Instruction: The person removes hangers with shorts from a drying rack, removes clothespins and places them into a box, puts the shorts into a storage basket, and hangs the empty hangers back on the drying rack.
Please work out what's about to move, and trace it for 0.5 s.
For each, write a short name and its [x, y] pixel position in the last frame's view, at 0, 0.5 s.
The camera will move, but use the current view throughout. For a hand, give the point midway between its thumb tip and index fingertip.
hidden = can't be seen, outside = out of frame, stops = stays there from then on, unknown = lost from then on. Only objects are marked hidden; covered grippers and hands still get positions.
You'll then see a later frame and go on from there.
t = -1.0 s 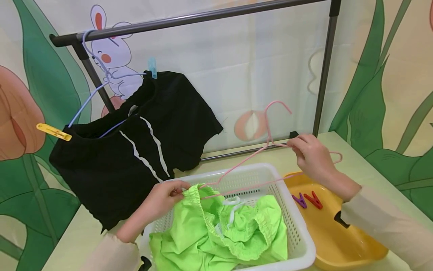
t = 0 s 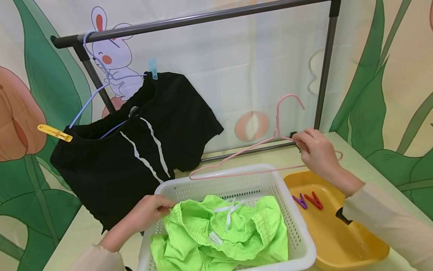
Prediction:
left hand: [173, 202] [171, 213]

